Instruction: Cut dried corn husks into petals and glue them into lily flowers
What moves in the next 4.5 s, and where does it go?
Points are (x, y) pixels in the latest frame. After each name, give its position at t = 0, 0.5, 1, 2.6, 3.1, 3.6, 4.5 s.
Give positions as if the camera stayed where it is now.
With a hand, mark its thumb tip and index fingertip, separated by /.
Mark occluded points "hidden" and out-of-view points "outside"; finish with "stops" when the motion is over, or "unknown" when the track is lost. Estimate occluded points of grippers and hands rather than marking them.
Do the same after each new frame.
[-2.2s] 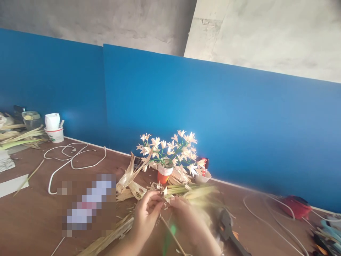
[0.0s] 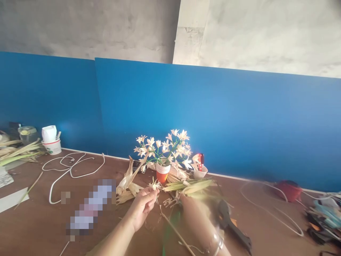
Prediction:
left hand: (158, 191)/(157, 194) (158, 193)/(153, 195) (163, 202)/(158, 202) (154, 194)/(154, 196) (155, 192)/(154, 196) (148, 191)/(146, 198) (147, 189)/(149, 195)

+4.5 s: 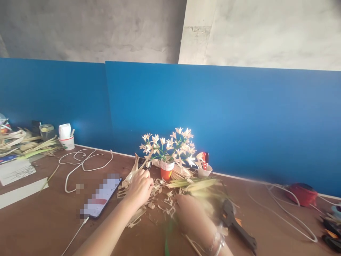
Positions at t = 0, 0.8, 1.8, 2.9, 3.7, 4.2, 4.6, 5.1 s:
dark-handled scissors: (175, 201) (181, 205) (182, 203) (197, 198) (192, 197) (179, 187) (181, 197) (179, 196)
wide dried corn husk: (134, 217) (134, 217) (157, 195) (134, 223) stops
short dried corn husk piece: hidden hidden hidden hidden (144, 187) (168, 190) (169, 196) (167, 197)
left hand: (151, 185)/(153, 190) (142, 195)/(145, 198) (159, 184)/(160, 182) (142, 178)/(141, 184) (145, 184)/(146, 189) (166, 197)/(170, 201) (159, 208)/(170, 204) (159, 194)/(162, 196)
right hand: (181, 208)/(176, 208) (197, 197)/(190, 196) (193, 217)/(189, 215) (204, 204)/(201, 204) (198, 205)/(195, 206) (176, 186)/(174, 193) (178, 205)/(176, 198) (177, 203)/(175, 196)

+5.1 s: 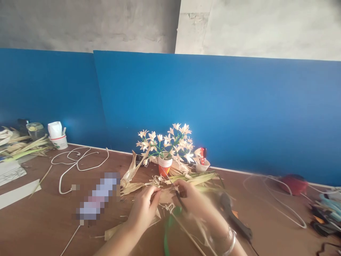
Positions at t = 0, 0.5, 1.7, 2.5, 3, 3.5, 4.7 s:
dark-handled scissors: (177, 193) (173, 192) (174, 205) (168, 193) (146, 187) (147, 187) (180, 179)
short dried corn husk piece: (166, 195) (148, 184) (143, 202) (126, 217) stops
long narrow dried corn husk: (131, 169) (131, 169) (131, 169) (121, 151) (132, 160) (121, 159) (170, 182)
left hand: (158, 192)/(161, 193) (150, 184)/(148, 192) (146, 196)/(147, 199) (124, 168)/(123, 174) (133, 174)/(133, 180) (129, 170)/(130, 174) (165, 193)/(164, 202)
right hand: (176, 200)/(173, 193) (171, 205)/(178, 200) (187, 214)/(180, 214) (169, 204)/(168, 199) (150, 192)/(145, 183) (153, 195)/(149, 191) (175, 191)/(174, 185)

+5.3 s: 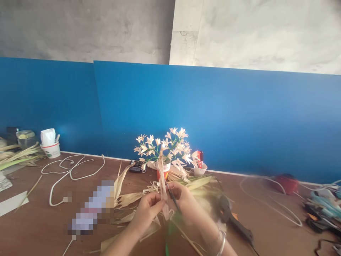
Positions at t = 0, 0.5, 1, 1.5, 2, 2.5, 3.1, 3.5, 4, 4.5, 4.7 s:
dark-handled scissors: (170, 192) (171, 191) (158, 196) (157, 196) (157, 195) (163, 189) (166, 192) (164, 192) (156, 197) stops
long narrow dried corn husk: (163, 179) (158, 186) (127, 209) (128, 208) (131, 201) (135, 188) (146, 183) (144, 180) (135, 177) stops
left hand: (168, 201)/(164, 206) (169, 209)/(167, 203) (151, 185)/(148, 188) (153, 187)/(147, 192) (152, 186)/(145, 194) (149, 184)/(148, 189) (155, 184)/(151, 191) (153, 184)/(151, 190) (144, 178)/(142, 184) stops
right hand: (166, 204)/(166, 194) (163, 199)/(165, 190) (153, 207)/(157, 208) (150, 204)/(154, 206) (149, 204)/(153, 207) (154, 197)/(158, 199) (158, 204)/(161, 195) (156, 204)/(159, 194) (148, 212)/(154, 211) (146, 214)/(155, 213) (148, 210)/(155, 212)

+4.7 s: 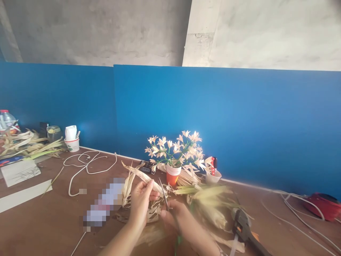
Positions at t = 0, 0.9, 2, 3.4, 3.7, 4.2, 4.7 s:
dark-handled scissors: (166, 201) (166, 203) (165, 205) (168, 210) stops
right hand: (158, 214)/(164, 216) (160, 216)/(165, 216) (161, 218)/(166, 220) (165, 224)/(171, 229) stops

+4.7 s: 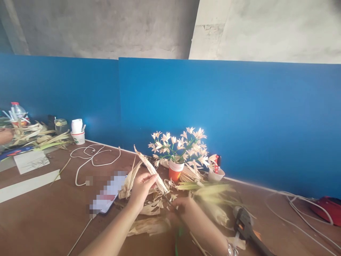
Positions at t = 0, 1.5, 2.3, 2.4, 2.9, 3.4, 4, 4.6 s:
dark-handled scissors: (171, 203) (175, 200) (191, 205) (197, 196) (191, 210) (188, 214) (186, 214) (184, 215)
long narrow dried corn husk: (152, 170) (151, 176) (157, 183) (159, 185) (159, 180) (160, 182) (161, 183) (163, 186)
left hand: (160, 174)/(158, 179) (160, 177)/(158, 179) (167, 184)/(164, 188) (170, 187)/(167, 189) (169, 189)/(167, 184) (172, 194)/(170, 190) (172, 199)/(172, 193) (171, 199)/(172, 194)
right hand: (165, 218)/(171, 220) (171, 210)/(173, 215) (185, 219)/(187, 218) (189, 206)/(189, 204) (195, 229)/(194, 229) (195, 232)/(196, 239) (194, 232)/(198, 242) (192, 230)/(195, 239)

